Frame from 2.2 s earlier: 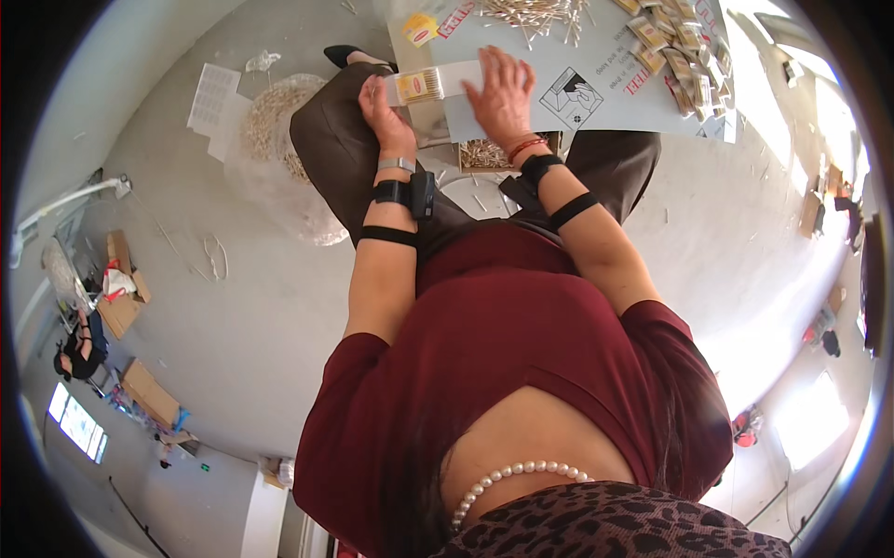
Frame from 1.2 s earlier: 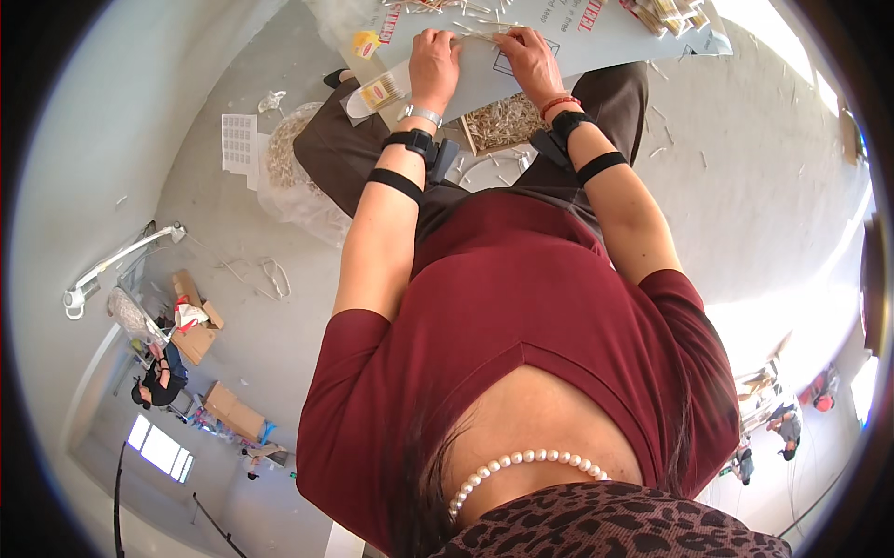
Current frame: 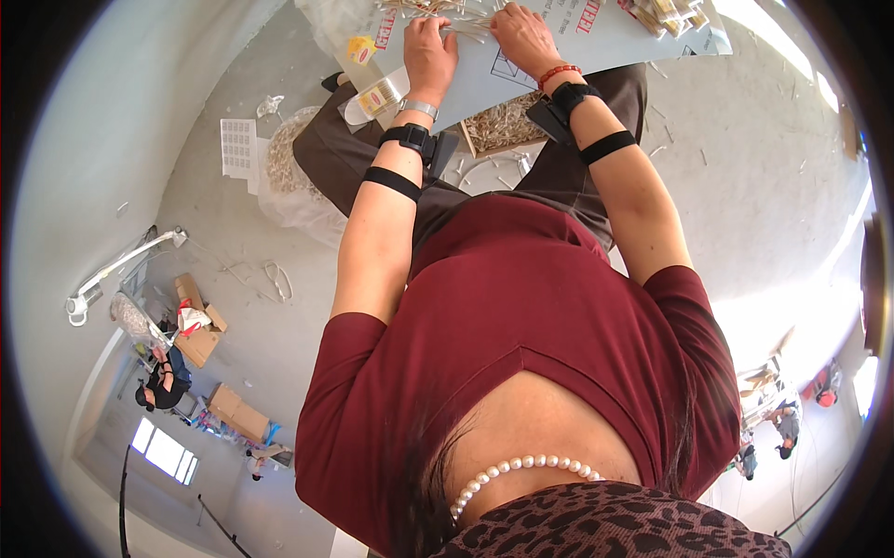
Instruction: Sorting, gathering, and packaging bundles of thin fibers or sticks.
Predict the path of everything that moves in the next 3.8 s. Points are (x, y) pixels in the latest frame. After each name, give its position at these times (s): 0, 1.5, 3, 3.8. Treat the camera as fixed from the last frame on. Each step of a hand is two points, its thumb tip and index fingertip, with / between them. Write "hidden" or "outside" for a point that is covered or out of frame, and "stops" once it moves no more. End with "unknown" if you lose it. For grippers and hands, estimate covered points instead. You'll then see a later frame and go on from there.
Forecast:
left hand: (454, 34)/(448, 22) (380, 35)/(384, 28) (445, 29)/(441, 24) (433, 46)/(426, 38)
right hand: (499, 25)/(501, 24) (498, 70)/(500, 58) (500, 38)/(505, 35) (481, 38)/(482, 33)

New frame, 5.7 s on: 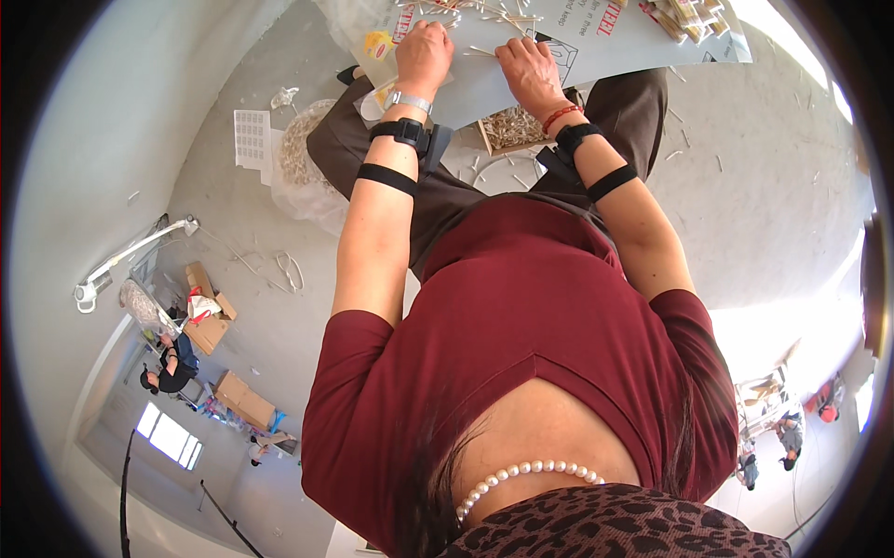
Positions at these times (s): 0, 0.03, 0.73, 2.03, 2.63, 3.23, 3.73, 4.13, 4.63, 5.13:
left hand: (447, 39)/(442, 37) (448, 39)/(443, 37) (443, 31)/(439, 28) (512, 33)/(513, 27) (454, 35)/(454, 31) (444, 42)/(441, 35) (459, 64)/(458, 51) (466, 69)/(466, 57) (477, 78)/(478, 67) (478, 78)/(478, 67)
right hand: (508, 63)/(504, 58) (508, 63)/(504, 58) (507, 62)/(503, 57) (506, 81)/(503, 74) (504, 79)/(498, 69) (492, 73)/(486, 69) (485, 65)/(483, 61) (514, 54)/(517, 48) (527, 40)/(526, 22) (519, 37)/(524, 24)

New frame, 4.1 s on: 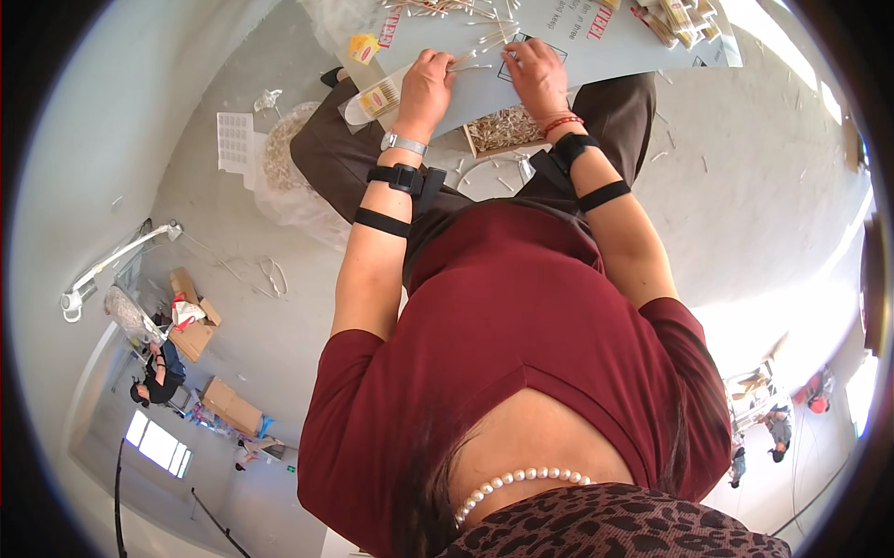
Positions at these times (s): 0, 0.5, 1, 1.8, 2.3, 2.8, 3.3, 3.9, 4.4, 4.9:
left hand: (452, 73)/(452, 60) (463, 82)/(464, 71) (464, 82)/(464, 71) (475, 17)/(473, 16) (461, 29)/(457, 28) (452, 38)/(452, 32) (451, 50)/(453, 46) (455, 53)/(458, 50) (453, 56)/(453, 41) (453, 58)/(452, 44)
right hand: (501, 58)/(504, 52) (515, 44)/(514, 25) (507, 40)/(512, 27) (513, 39)/(518, 37) (530, 54)/(531, 49) (475, 52)/(475, 49) (490, 21)/(495, 21) (481, 38)/(481, 37) (498, 17)/(500, 19) (510, 31)/(515, 30)

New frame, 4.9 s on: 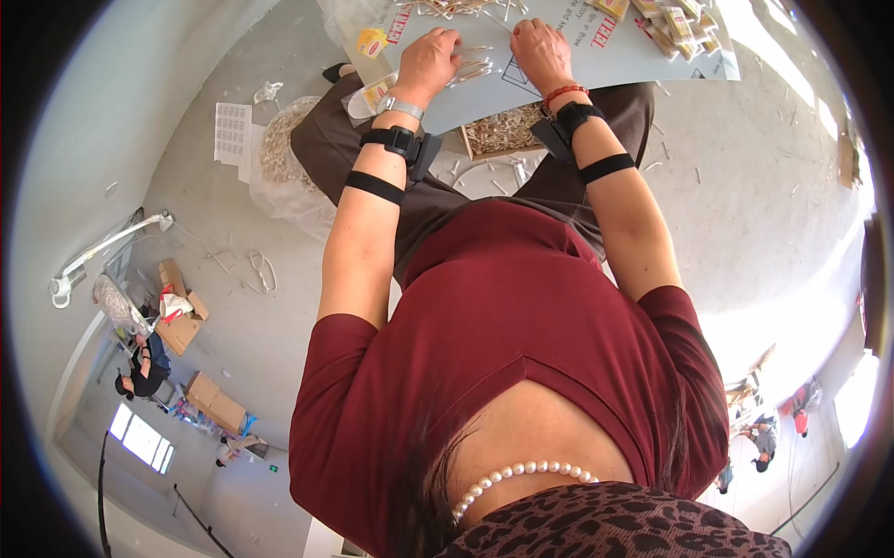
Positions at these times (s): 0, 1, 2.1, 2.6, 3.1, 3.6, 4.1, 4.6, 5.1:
left hand: (458, 58)/(457, 44) (489, 96)/(465, 53) (494, 101)/(480, 58) (489, 82)/(466, 41) (487, 78)/(450, 42) (481, 83)/(440, 46) (473, 81)/(461, 50) (472, 62)/(473, 56) (473, 59)/(471, 53)
right hand: (515, 35)/(520, 34) (508, 59)/(507, 52) (520, 68)/(515, 60) (522, 68)/(515, 62) (515, 73)/(513, 57) (484, 78)/(499, 42) (488, 72)/(504, 37) unknown

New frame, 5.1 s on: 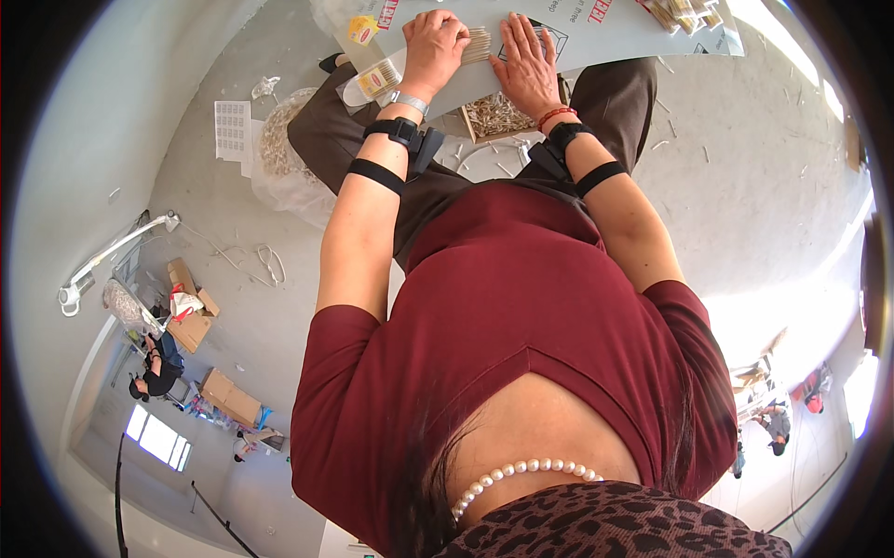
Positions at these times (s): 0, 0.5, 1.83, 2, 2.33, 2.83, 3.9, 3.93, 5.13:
left hand: (469, 40)/(467, 34) (491, 71)/(474, 30) (485, 61)/(461, 25) (485, 62)/(463, 26) (485, 62)/(463, 25) (487, 61)/(464, 27) (489, 62)/(464, 26) (489, 62)/(464, 26) (483, 51)/(454, 16)

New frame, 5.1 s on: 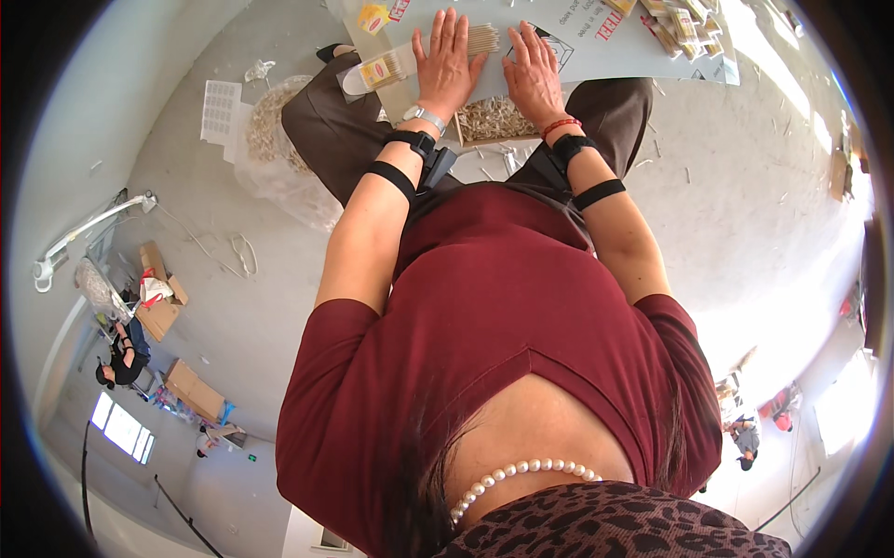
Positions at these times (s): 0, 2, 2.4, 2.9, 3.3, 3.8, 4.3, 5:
bunch of wooden cotton swabs: (478, 40) (467, 40) (467, 41) (467, 38) (469, 37) (466, 42) (466, 47) (456, 42)
left hand: (488, 55)/(465, 17) (466, 58)/(431, 25) (463, 58)/(436, 24) (467, 52)/(442, 20) (469, 54)/(439, 21) (466, 52)/(459, 18) (471, 54)/(460, 21) (417, 77)/(386, 47)
right hand: (502, 61)/(511, 30) (481, 55)/(492, 18) (481, 55)/(489, 20) (480, 51)/(490, 15) (493, 45)/(507, 9) (457, 56)/(466, 16) (455, 64)/(462, 22) (453, 61)/(469, 22)

